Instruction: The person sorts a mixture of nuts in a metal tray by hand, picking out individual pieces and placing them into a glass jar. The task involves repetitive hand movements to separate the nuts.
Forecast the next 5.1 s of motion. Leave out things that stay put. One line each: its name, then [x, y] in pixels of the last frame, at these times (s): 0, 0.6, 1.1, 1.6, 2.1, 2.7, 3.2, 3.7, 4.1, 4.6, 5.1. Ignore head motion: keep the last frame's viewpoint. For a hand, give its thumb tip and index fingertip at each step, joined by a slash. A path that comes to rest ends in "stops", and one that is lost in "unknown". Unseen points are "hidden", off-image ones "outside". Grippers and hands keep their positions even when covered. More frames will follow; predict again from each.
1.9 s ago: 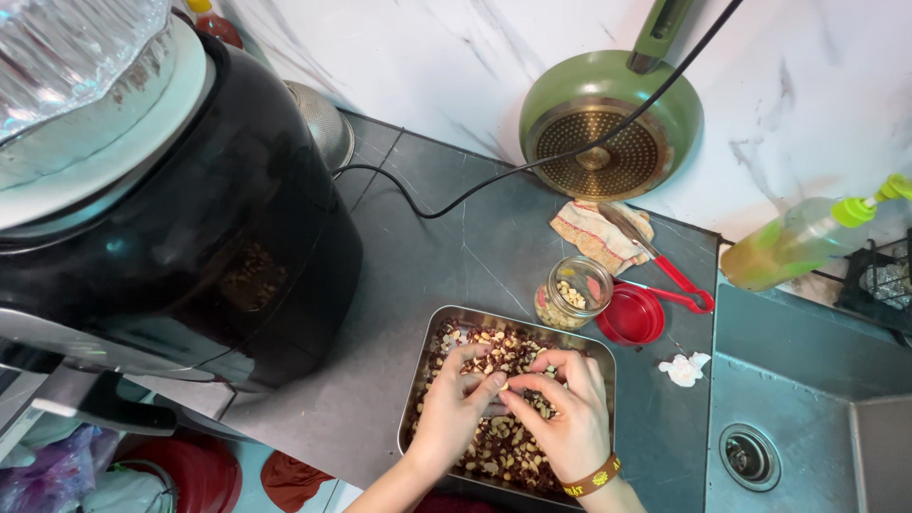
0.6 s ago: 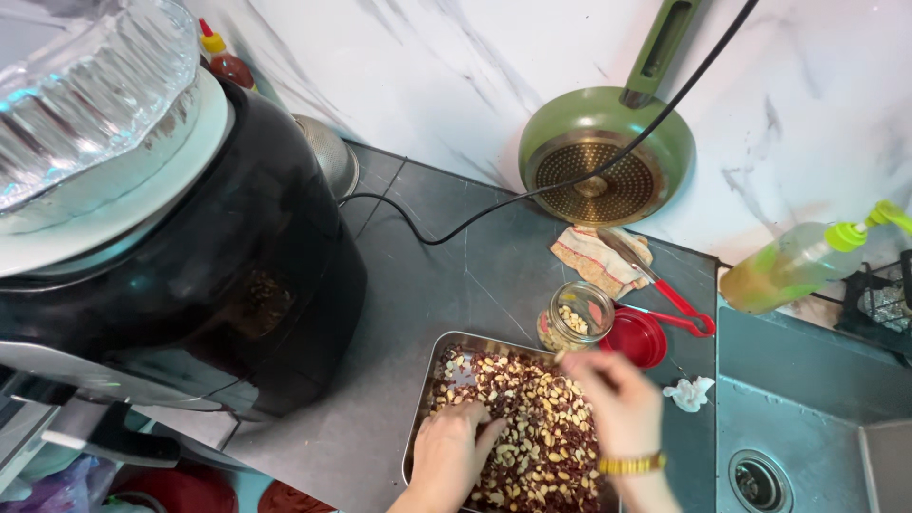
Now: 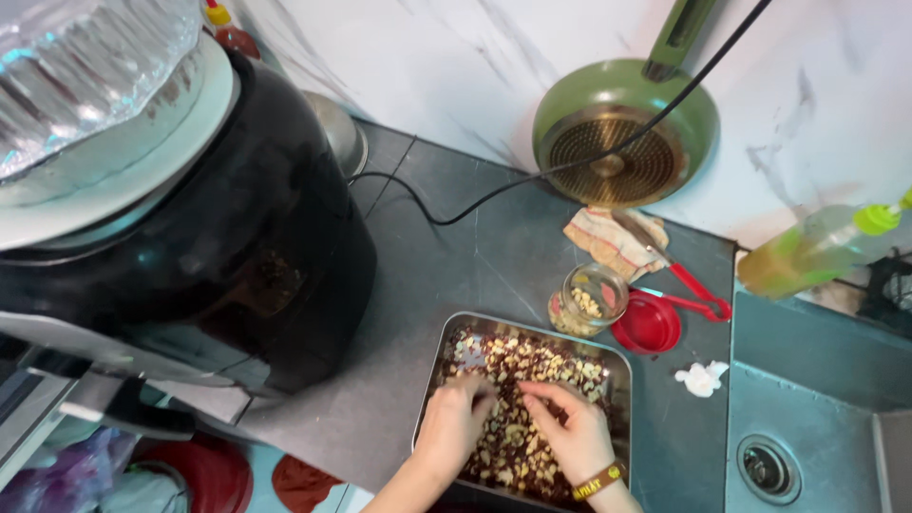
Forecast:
left hand: [488, 402]/[493, 399] [484, 411]/[478, 393] [513, 391]/[520, 398] [518, 398]/[526, 396] [525, 392]/[521, 406] [524, 387]/[529, 397] [514, 396]/[517, 393] [455, 416]/[474, 398] [502, 394]/[504, 382] [470, 391]/[478, 378] [488, 387]/[485, 385]
right hand: [529, 401]/[520, 386] [496, 416]/[506, 401] [516, 393]/[512, 381] [528, 404]/[519, 383] [529, 407]/[526, 395] [549, 391]/[540, 363] [530, 406]/[529, 393] [565, 350]/[558, 343] [518, 395]/[511, 382] [528, 390]/[528, 379] [499, 390]/[501, 382]

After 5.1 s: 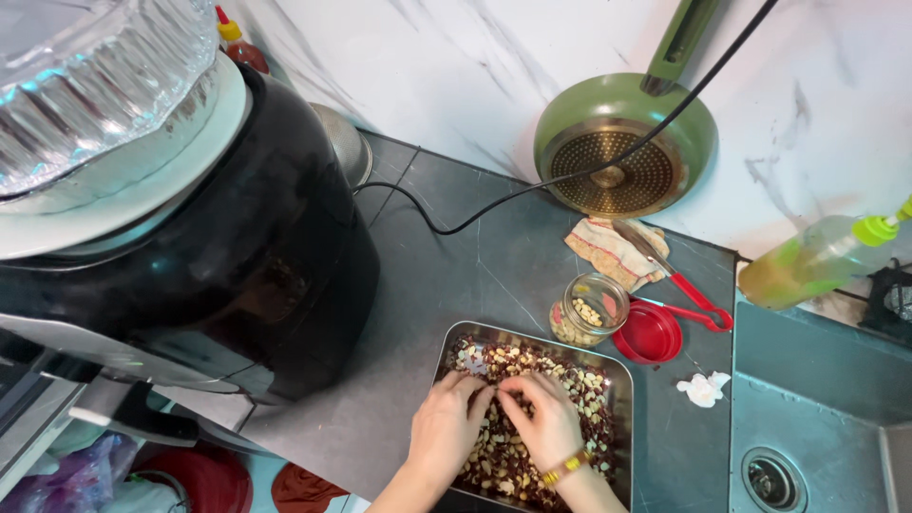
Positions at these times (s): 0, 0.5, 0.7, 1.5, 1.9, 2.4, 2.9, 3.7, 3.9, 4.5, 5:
peanut: [494, 388] [532, 409] [601, 303] hidden hidden hidden hidden hidden hidden hidden hidden
left hand: [490, 391]/[487, 390] [500, 403]/[497, 398] [475, 424]/[476, 401] [513, 401]/[510, 387] [512, 407]/[514, 390] [521, 405]/[524, 407] [521, 392]/[524, 418] [513, 421]/[504, 405] [491, 432]/[493, 416] [535, 407]/[531, 381] [532, 407]/[526, 392]
right hand: [500, 395]/[503, 387] [529, 416]/[533, 396] [601, 317]/[605, 304] [518, 414]/[517, 395] [529, 411]/[529, 385] [529, 407]/[517, 390] [523, 409]/[524, 395] [592, 339]/[605, 342] [550, 427]/[556, 420] [550, 402]/[553, 386] [540, 396]/[533, 388]

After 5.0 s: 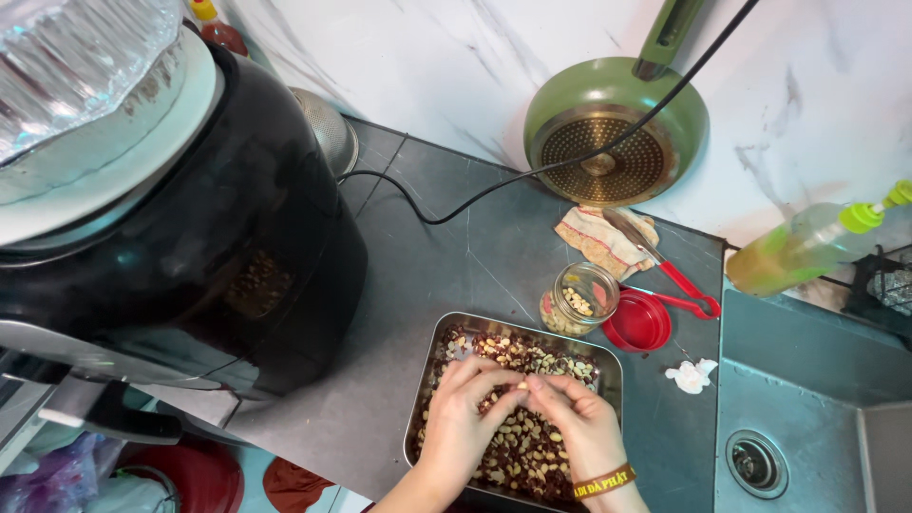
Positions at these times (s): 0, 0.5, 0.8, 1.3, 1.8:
left hand: [524, 395]/[519, 380] [522, 394]/[513, 388] [522, 398]/[512, 392] [513, 404]/[506, 404] [479, 412]/[474, 403]
right hand: [532, 384]/[525, 376] [527, 394]/[523, 382] [537, 388]/[531, 378] [559, 369]/[552, 357] [527, 381]/[519, 371]

